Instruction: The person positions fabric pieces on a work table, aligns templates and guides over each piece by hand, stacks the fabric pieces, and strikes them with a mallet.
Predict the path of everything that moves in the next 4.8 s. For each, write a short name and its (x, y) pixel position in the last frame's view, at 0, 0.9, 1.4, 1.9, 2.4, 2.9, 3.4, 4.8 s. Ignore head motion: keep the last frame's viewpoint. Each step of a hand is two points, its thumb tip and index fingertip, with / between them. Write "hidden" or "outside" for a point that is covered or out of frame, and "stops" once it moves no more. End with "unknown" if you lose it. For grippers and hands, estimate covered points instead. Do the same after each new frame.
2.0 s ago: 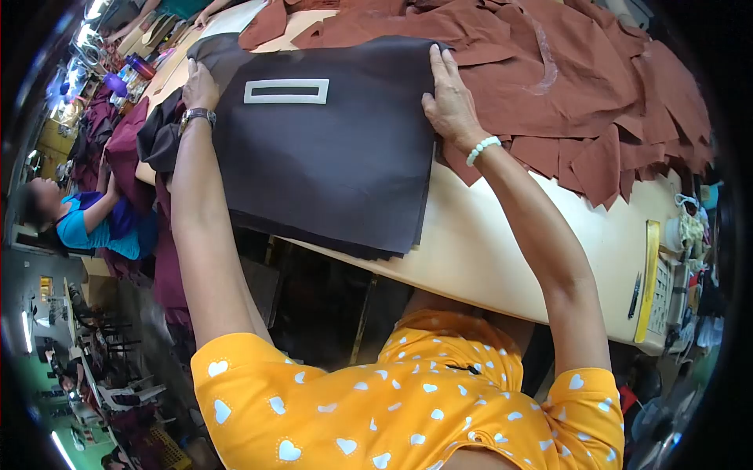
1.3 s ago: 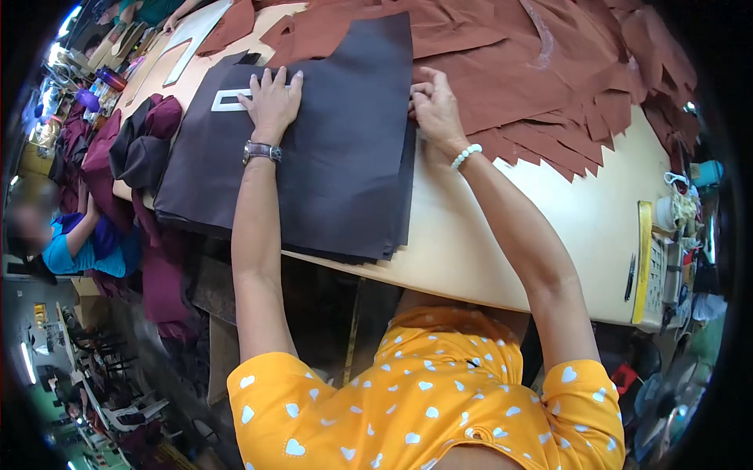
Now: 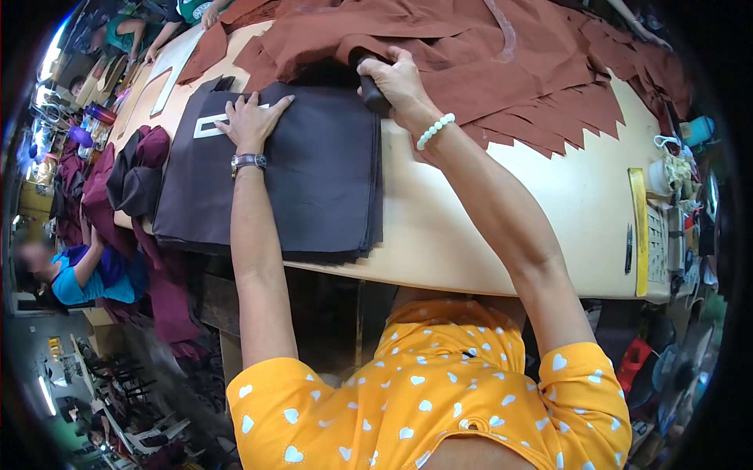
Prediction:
wooden-handled hammer: (369, 82) (349, 149) (334, 138) (329, 123) (333, 119) (332, 113) (347, 96) hidden
left hand: (291, 101)/(254, 95) (287, 100)/(253, 94) (302, 50)/(308, 34) (301, 124)/(278, 91) (329, 238)/(333, 209) (307, 237)/(319, 217) (306, 246)/(319, 227) (588, 391)/(598, 390)
right hand: (359, 61)/(380, 51) (343, 178)/(362, 129) (325, 163)/(348, 120) (318, 139)/(344, 99) (320, 130)/(351, 93) (317, 131)/(348, 93) (329, 116)/(362, 81) (558, 439)/(558, 441)

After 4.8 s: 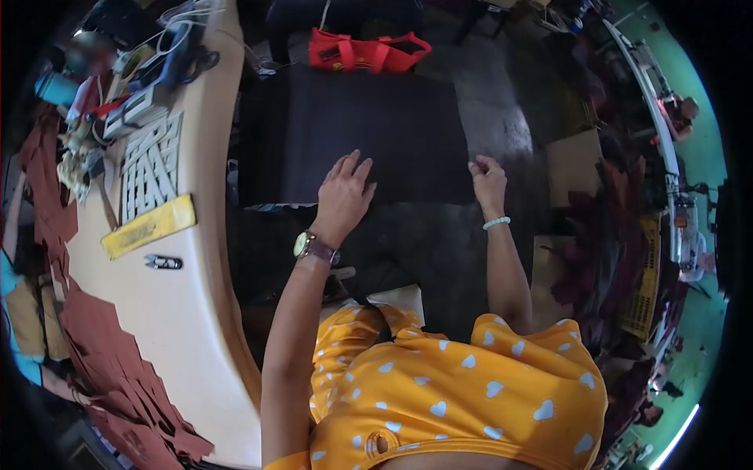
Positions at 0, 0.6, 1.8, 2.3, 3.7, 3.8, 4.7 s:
dark fabric panel with neckline: (359, 139) (377, 135) (355, 134) (355, 134) (356, 132) (355, 131) (346, 141)
left hand: (370, 186)/(368, 162) (415, 202)/(412, 166) (426, 145)/(429, 146) (427, 149)/(428, 147) (426, 143)/(432, 150) (426, 144)/(433, 147) (419, 151)/(418, 141)
right hand: (471, 163)/(476, 158) (450, 168)/(466, 164) (446, 150)/(442, 152) (441, 149)/(444, 144) (437, 150)/(448, 137) (438, 149)/(448, 137) (449, 177)/(467, 153)

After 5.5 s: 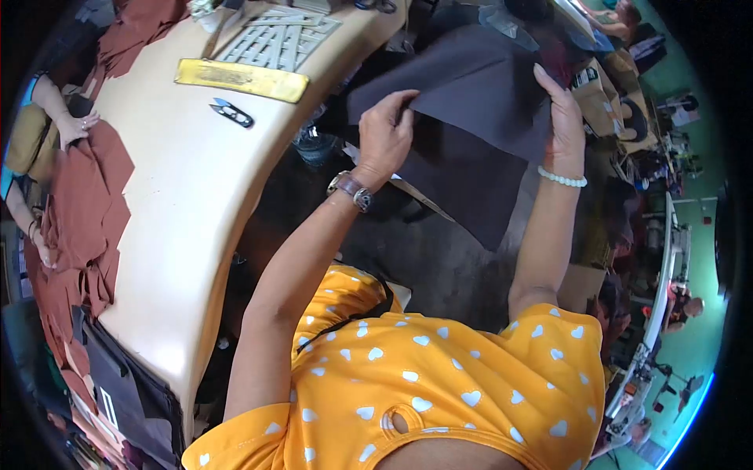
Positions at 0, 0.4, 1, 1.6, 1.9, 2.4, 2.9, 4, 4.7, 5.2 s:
dark fabric panel with neckline: (471, 94) (262, 7) (157, 172) (136, 259) (135, 271) (126, 323) (147, 266) (138, 271) (145, 278) (147, 270)
left hand: (408, 109)/(415, 94) (135, 58)/(139, 39) unknown
right hand: (537, 65)/(527, 58) outside unknown

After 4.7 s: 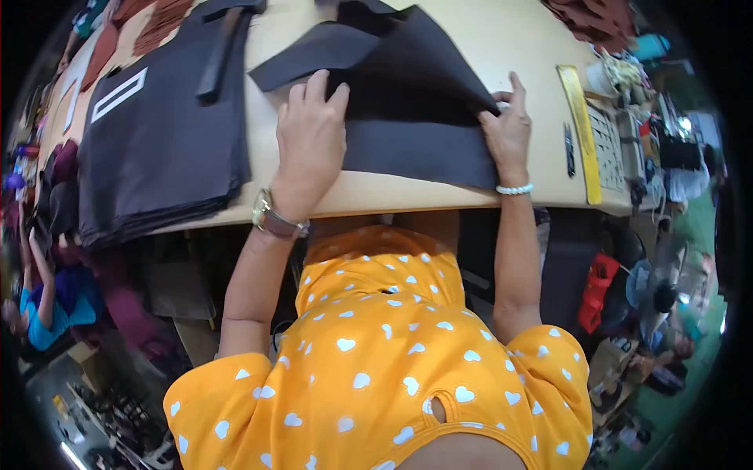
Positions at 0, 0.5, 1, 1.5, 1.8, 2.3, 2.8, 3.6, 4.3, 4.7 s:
dark fabric panel with neckline: (406, 103) (415, 102) (410, 92) (417, 84) (422, 99) (427, 95) (411, 159) (396, 166) stops
black thread snips: (569, 150) (569, 150) (569, 150) (569, 150) (569, 150) (570, 136) (555, 140) (490, 106) stops
left hand: (345, 126)/(351, 97) (496, 168)/(489, 126) (498, 174)/(490, 122) (499, 173)/(491, 125) (492, 55)/(486, 47) (478, 35)/(469, 24) (468, 81)/(464, 80) (468, 90)/(470, 94) stops
right hand: (479, 110)/(513, 77) (504, 113)/(527, 91) (499, 95)/(502, 61) (488, 40)/(500, 15) (483, 42)/(494, 17) (557, 141)/(566, 141) (554, 148)/(561, 141) (497, 102)/(486, 87) (494, 102)/(494, 80) (493, 103)/(495, 80)

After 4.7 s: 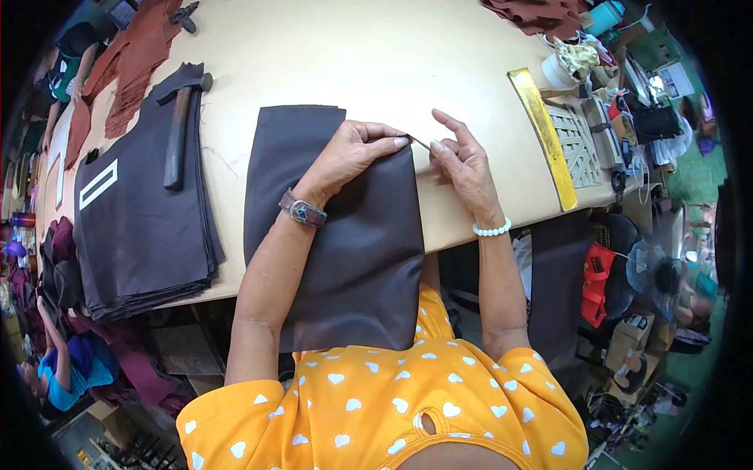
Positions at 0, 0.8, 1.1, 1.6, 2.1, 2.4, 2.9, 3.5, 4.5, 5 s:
dark fabric panel with neckline: (341, 233) (347, 233) (357, 203) (327, 189) (354, 176) (342, 195) (356, 209) (368, 200) (361, 190) (360, 184)
black thread snips: (427, 147) (528, 145) stops
long yellow template: (544, 137) (544, 137) (544, 137) (544, 137) (544, 137) (544, 137) (544, 137) (544, 137) (546, 133) (586, 87)
left hand: (402, 141)/(408, 142) (409, 129)/(413, 116) (324, 162)/(307, 143) (275, 213)/(264, 207) (296, 220)/(278, 191) (280, 224)/(280, 211) (221, 237)/(208, 211) (233, 241)/(217, 214) (254, 217)/(222, 195) (305, 208)/(269, 176)
right hand: (431, 145)/(433, 116) (443, 143)/(461, 117) (419, 146)/(444, 109) (329, 202)/(326, 160) (294, 214)/(305, 169) (348, 180)/(350, 144) (494, 162)/(489, 136) (493, 181)/(497, 152) (560, 184)/(580, 186) (640, 171)/(653, 165)

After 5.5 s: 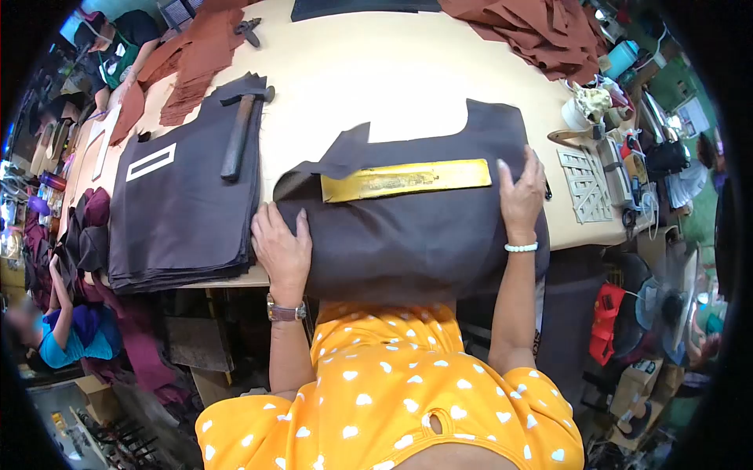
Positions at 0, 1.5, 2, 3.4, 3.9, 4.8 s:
long yellow template: (406, 179) (409, 194) (409, 173) stops
left hand: (302, 213)/(272, 203) (323, 215)/(319, 198) (334, 210)/(326, 191) (336, 205)/(330, 183) stops
right hand: (503, 165)/(528, 150) (503, 193)/(512, 179) (499, 183)/(505, 166) (487, 185)/(486, 175) stops

